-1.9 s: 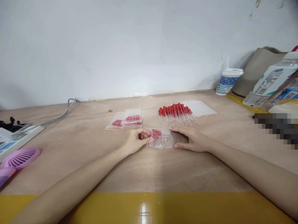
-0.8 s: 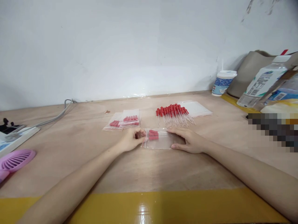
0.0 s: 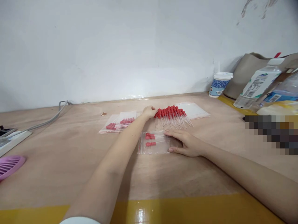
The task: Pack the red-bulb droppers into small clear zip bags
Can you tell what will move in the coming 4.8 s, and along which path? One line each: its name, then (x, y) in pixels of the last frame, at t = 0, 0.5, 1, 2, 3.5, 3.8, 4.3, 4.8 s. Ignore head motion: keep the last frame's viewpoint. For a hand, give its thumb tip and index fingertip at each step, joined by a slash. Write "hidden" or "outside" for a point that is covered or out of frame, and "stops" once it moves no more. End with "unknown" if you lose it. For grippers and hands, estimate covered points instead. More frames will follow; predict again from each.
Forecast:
red-bulb dropper: (156, 118) (127, 125) (133, 135) (155, 140) stops
red-bulb dropper: hidden hidden hidden hidden (124, 136) (128, 139) (142, 149) (146, 147)
left hand: (158, 106)/(156, 111) (120, 115)/(118, 116) (128, 130)/(124, 132) (147, 144)/(147, 138) (125, 134)/(117, 125) (131, 139)/(124, 131) (136, 155)/(139, 148) (141, 152)/(140, 144)

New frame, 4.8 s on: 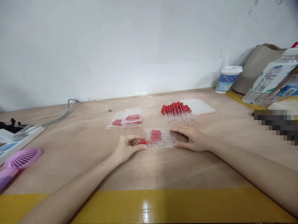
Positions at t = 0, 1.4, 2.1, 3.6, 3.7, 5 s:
clear zip bag: (161, 138) (162, 138) (161, 139) (157, 141) (157, 143) (139, 118)
red-bulb dropper: (152, 142) (155, 143) (156, 144) (157, 146) (157, 147) hidden
left hand: (146, 146)/(145, 139) (146, 142)/(144, 143) (150, 143)/(145, 145) (150, 142)/(148, 130) (149, 147)/(150, 134) (149, 122)/(149, 115)
right hand: (176, 145)/(169, 131) (177, 147)/(169, 132) (177, 148)/(168, 132) (177, 152)/(166, 141) (177, 152)/(166, 141) (177, 142)/(171, 136)

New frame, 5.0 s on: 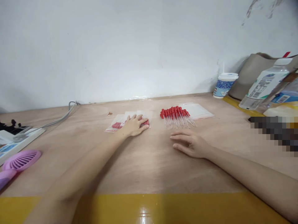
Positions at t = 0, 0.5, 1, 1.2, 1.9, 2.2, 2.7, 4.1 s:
clear zip bag: (197, 111) (196, 110) (208, 105) (178, 109) (150, 149) (153, 152) (151, 145) (152, 143)
red-bulb dropper: hidden hidden hidden hidden hidden hidden (165, 117) (165, 144)
left hand: (149, 125)/(148, 119) (143, 126)/(142, 120) (140, 121)/(138, 117) (136, 119)/(136, 114) (157, 156)/(149, 147) (150, 153)/(157, 147) (158, 155)/(150, 141) (161, 151)/(163, 135)
right hand: (175, 146)/(170, 139) (192, 111)/(197, 110) (203, 101)/(202, 102) (180, 108)/(179, 108) (163, 147)/(161, 144) (167, 131)/(158, 133) (162, 110)/(164, 111) (176, 146)/(174, 143)

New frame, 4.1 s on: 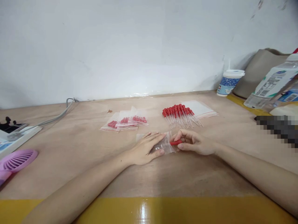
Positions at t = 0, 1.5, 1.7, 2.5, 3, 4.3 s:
clear zip bag: (155, 144) (162, 140) (162, 140) (162, 140) (165, 140) (165, 141)
left hand: (165, 152)/(166, 135) (154, 156)/(159, 141) (153, 152)/(156, 143) (153, 153)/(158, 145) (153, 151)/(160, 145) (155, 153)/(160, 137)
right hand: (180, 147)/(179, 143) (173, 140)/(179, 141) (175, 137)/(181, 139) (174, 138)/(179, 140) (181, 122)/(183, 120) (188, 126)/(189, 127)

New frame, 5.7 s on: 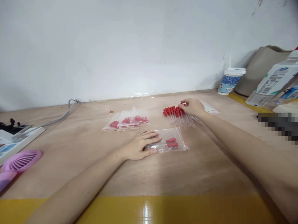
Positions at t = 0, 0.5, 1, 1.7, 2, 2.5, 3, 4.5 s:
red-bulb dropper: (188, 111) (185, 109) (193, 122) (183, 131) (178, 137) (165, 139) stops
red-bulb dropper: hidden hidden hidden hidden hidden hidden (187, 112) (168, 137)
right hand: (179, 105)/(181, 103) (178, 104)/(178, 104) (200, 109)/(203, 111) (193, 124)/(194, 123) (184, 137)/(183, 135) (178, 136)/(177, 138) (182, 106)/(181, 104) (180, 134)/(177, 133)

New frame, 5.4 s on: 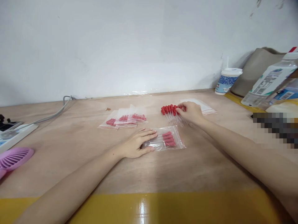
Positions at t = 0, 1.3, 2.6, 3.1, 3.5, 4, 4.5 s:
clear zip bag: (165, 138) (166, 140) (164, 141) (163, 143) (163, 142) (157, 144) (157, 140)
red-bulb dropper: (164, 145) (164, 145) (164, 146) (164, 149) (163, 150) (153, 150) hidden
red-bulb dropper: (163, 142) (163, 142) (164, 143) (164, 146) (162, 146) (154, 146) hidden
red-bulb dropper: (162, 139) (162, 139) (163, 140) (163, 143) (162, 143) (155, 143) hidden
red-bulb dropper: (161, 136) (161, 136) (162, 138) (163, 140) (162, 140) (156, 140) hidden
red-bulb dropper: (183, 113) (187, 124) (165, 136) (162, 137) (161, 138) (156, 138) hidden
left hand: (154, 150)/(160, 135) (153, 150)/(159, 137) (154, 151)/(160, 135) (153, 153)/(161, 137) (151, 153)/(159, 138) (153, 154)/(162, 142) (159, 146)/(167, 140)
right hand: (178, 109)/(177, 108) (195, 114)/(196, 115) (173, 132)/(173, 132) (174, 133)/(172, 135) (180, 135)/(177, 135) (174, 143)/(166, 143) (176, 147)/(169, 147)

